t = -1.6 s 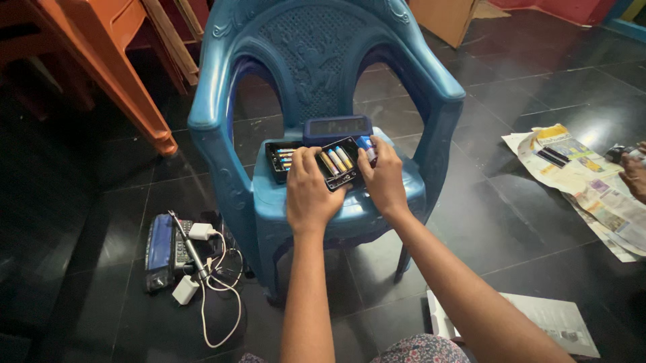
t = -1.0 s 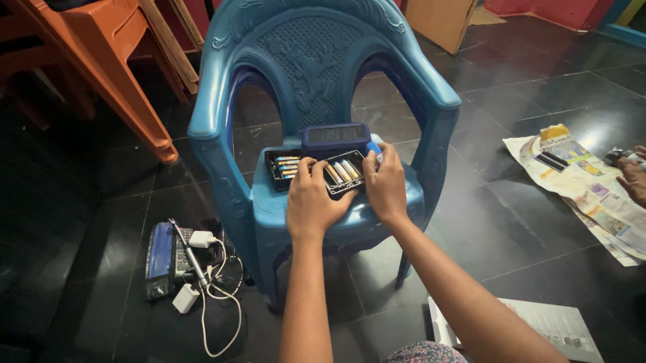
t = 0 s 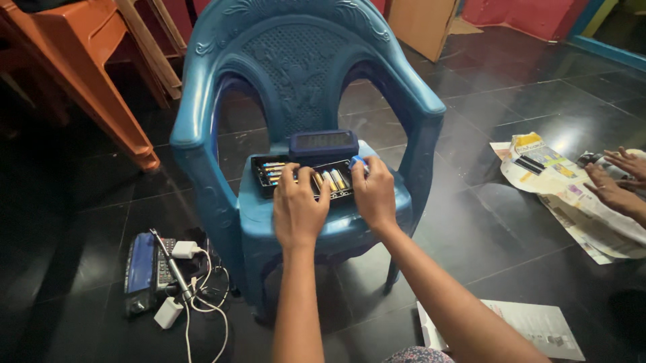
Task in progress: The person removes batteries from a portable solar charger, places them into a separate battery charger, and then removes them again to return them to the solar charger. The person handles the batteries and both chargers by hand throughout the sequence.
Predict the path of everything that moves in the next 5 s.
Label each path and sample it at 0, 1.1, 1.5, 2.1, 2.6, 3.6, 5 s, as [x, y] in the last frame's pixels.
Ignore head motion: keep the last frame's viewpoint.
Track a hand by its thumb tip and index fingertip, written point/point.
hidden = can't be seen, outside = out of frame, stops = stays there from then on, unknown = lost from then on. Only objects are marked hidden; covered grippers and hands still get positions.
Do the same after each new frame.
black slotted battery tray: [332, 180] [317, 177] [324, 178] [311, 178] [312, 176] [315, 175] [310, 179]
blue 9V battery: [358, 163] [345, 173] stops
brown and gold AA battery: [319, 182] [306, 174] [315, 175] [301, 176] [302, 174] [306, 172] [300, 175]
white, blue and gold AA battery: [329, 182] [315, 173] [325, 174] [310, 174] [311, 173] [315, 172] [309, 175]
white, blue and gold AA battery: [338, 179] [324, 172] [333, 172] [319, 173] [320, 171] [328, 177] hidden
left hand: [326, 180]/[310, 173] [294, 178]/[285, 167] [304, 178]/[294, 170] [290, 187]/[272, 165] [291, 184]/[276, 155] [301, 179]/[281, 154] [289, 175]/[274, 161]
right hand: [359, 160]/[361, 162] [360, 163]/[363, 159] [345, 178]/[340, 165] [330, 184]/[326, 175] [329, 186]/[327, 178] [327, 186]/[329, 170] [339, 181]/[344, 182]

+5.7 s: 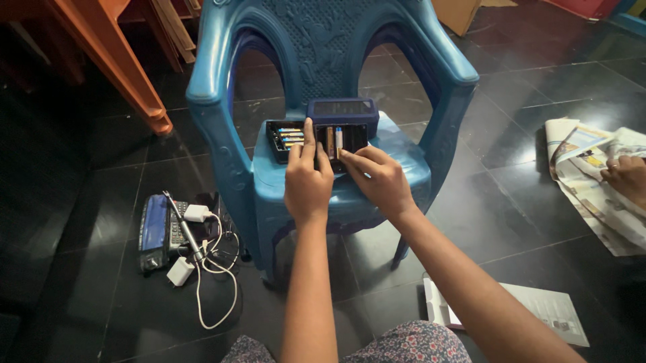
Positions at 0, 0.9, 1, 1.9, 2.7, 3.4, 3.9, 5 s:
white, blue and gold AA battery: [339, 141] [342, 142] [342, 141] [369, 159] hidden hidden hidden hidden
left hand: [320, 147]/[309, 118] [321, 152]/[310, 118] [322, 152]/[310, 118] [310, 145]/[290, 129] [316, 150]/[295, 132] [321, 148]/[305, 123] [329, 153]/[312, 129] [317, 151]/[301, 132]
right hand: [346, 163]/[341, 151] [342, 161]/[351, 143] [341, 160]/[349, 146] [367, 158]/[369, 159] [339, 158]/[337, 147] [333, 165]/[333, 153] [341, 154]/[340, 141] [340, 160]/[338, 150]

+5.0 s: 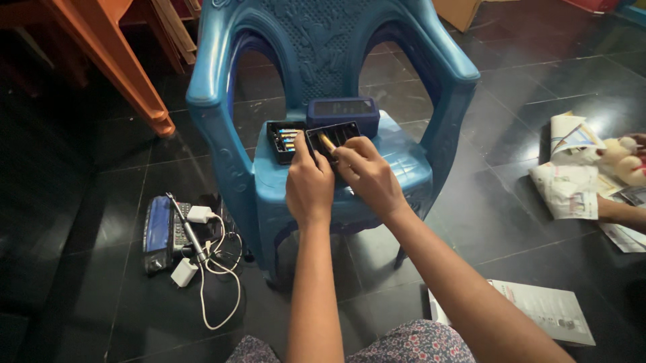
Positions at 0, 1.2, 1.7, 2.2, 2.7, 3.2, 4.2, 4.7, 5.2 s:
black slotted battery tray: [334, 143] [319, 139] [323, 144] [326, 148] [330, 150] [310, 143] [322, 150] [326, 145] [331, 144]
brown and gold AA battery: [329, 144] [367, 125] [340, 141] [335, 144] [337, 144] [314, 136] [327, 144] [332, 139] [336, 137]
white, blue and gold AA battery: hidden [353, 159] [353, 159] [353, 159] [353, 159] [353, 159] [370, 139] [341, 156] [339, 158]
left hand: [317, 152]/[300, 132] [300, 144]/[278, 126] [302, 147]/[287, 131] [305, 147]/[290, 128] [310, 154]/[296, 127] [291, 153]/[269, 132] [303, 153]/[286, 128] [312, 155]/[294, 129] [315, 153]/[298, 128]
right hand: [340, 160]/[338, 151] [377, 137]/[378, 126] [349, 151]/[352, 137] [344, 156]/[339, 145] [344, 155]/[344, 150] [364, 147]/[371, 140] [367, 137]/[366, 128] [337, 159]/[339, 142] [342, 170]/[339, 151]

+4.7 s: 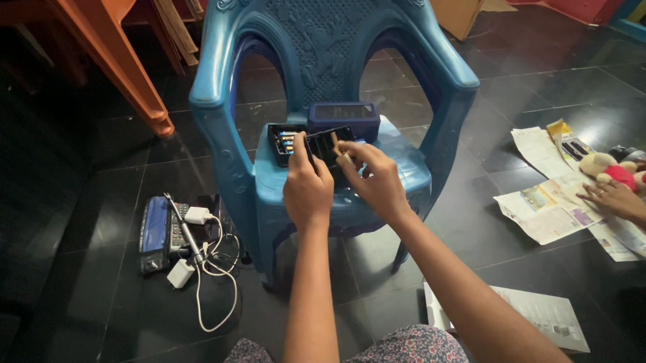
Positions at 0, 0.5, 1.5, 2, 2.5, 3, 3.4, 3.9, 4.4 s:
black slotted battery tray: [329, 148] [334, 147] [340, 148] [316, 144] [319, 146] [308, 143] [308, 143] [320, 152] [305, 141]
brown and gold AA battery: [335, 142] [339, 141] [344, 143] [320, 138] [323, 141] [311, 137] [312, 137] [326, 146] [306, 134]
white, blue and gold AA battery: [344, 159] [342, 161] [338, 149] [313, 143] [317, 145] [305, 142] [306, 142] [319, 148] [301, 141]
left hand: [315, 157]/[298, 132] [318, 156]/[301, 131] [322, 162]/[307, 129] [297, 156]/[277, 134] [298, 154]/[282, 134] [289, 156]/[267, 141] [290, 152]/[268, 137] [302, 149]/[286, 134] [285, 152]/[262, 143]
right hand: [340, 162]/[342, 146] [344, 173]/[342, 154] [351, 166]/[342, 156] [370, 154]/[368, 133] [349, 163]/[355, 148] [334, 167]/[332, 159] [347, 151]/[354, 148] [367, 138]/[364, 131] [338, 166]/[333, 154]

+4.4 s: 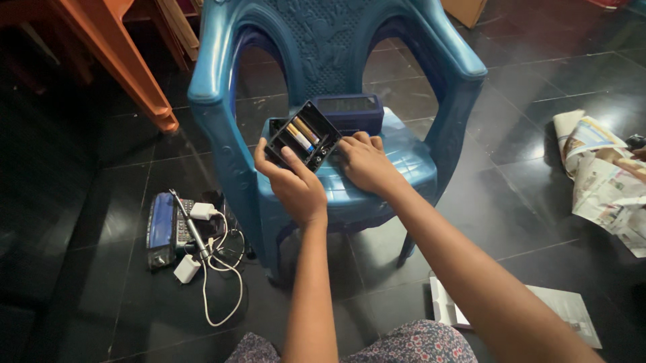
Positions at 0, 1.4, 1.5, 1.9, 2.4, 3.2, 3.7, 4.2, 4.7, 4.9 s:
black slotted battery tray: [305, 138] [323, 144] [323, 143] [323, 144] [328, 145] [326, 153] [319, 144] [323, 148] [333, 149] [334, 149]
blue 9V battery: [363, 141] [363, 141] [363, 141] [363, 141] [363, 141] [363, 141] [362, 141] [378, 123] [329, 153] [326, 152]
brown and gold AA battery: [306, 131] [329, 136] [328, 135] [330, 137] [333, 137] [333, 146] [326, 138] [330, 142] [339, 138] [341, 138]
white, blue and gold AA battery: [301, 138] [322, 137] [321, 137] [322, 139] [326, 140] [325, 149] [318, 141] [321, 145] [330, 138] [332, 139]
white, blue and gold AA battery: hidden [330, 150] [329, 151] [324, 152] [320, 147] [316, 151] [308, 146] [311, 149] [319, 139] hidden
left hand: [285, 150]/[262, 141] [308, 150]/[293, 132] [306, 146]/[290, 127] [311, 143]/[294, 129] [312, 144]/[294, 127] [304, 146]/[290, 129] [294, 140]/[287, 133] [289, 144]/[289, 136] [300, 141]/[301, 131] [305, 143]/[305, 134]
right hand: [340, 163]/[336, 150] [330, 157]/[329, 142] [331, 161]/[326, 142] [330, 166]/[319, 148] [328, 162]/[330, 152] [380, 137]/[371, 128] [362, 149]/[370, 140] [375, 132]/[385, 125] [329, 172]/[337, 149] [326, 170]/[329, 148]

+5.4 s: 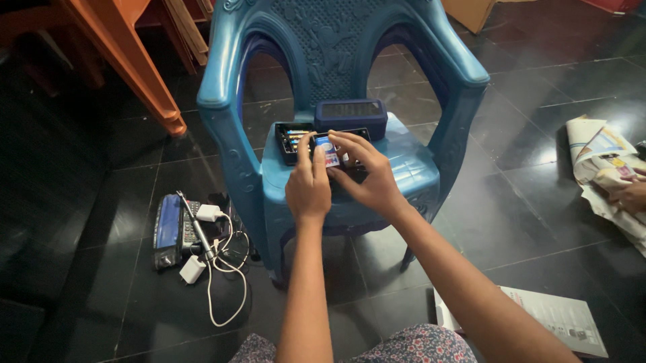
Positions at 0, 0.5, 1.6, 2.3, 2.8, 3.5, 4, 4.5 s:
black slotted battery tray: [341, 150] [345, 154] [343, 155] [364, 159] [391, 150] stops
black tray with four batteries: [293, 140] [293, 140] [293, 140] [293, 140] [293, 140] [284, 142] [303, 135] [303, 131]
blue 9V battery: [327, 151] [335, 149] [335, 154] [346, 157] [373, 145] [366, 140] stops
brown and gold AA battery: hidden hidden hidden [371, 154] [398, 146] [391, 141] stops
white, blue and gold AA battery: hidden hidden hidden [362, 156] [390, 146] [382, 143] stops
left hand: [318, 148]/[312, 132] [327, 150]/[317, 131] [326, 151]/[315, 134] [327, 151]/[324, 146] [320, 159]/[323, 155] [307, 164]/[283, 146] [274, 141]/[265, 146] [296, 131]/[298, 123]
right hand: [331, 172]/[331, 136] [338, 169]/[343, 137] [353, 172]/[338, 137] [370, 178]/[367, 165] [393, 166]/[392, 154] [319, 168]/[314, 150] [327, 164]/[329, 156] [332, 164]/[330, 156]

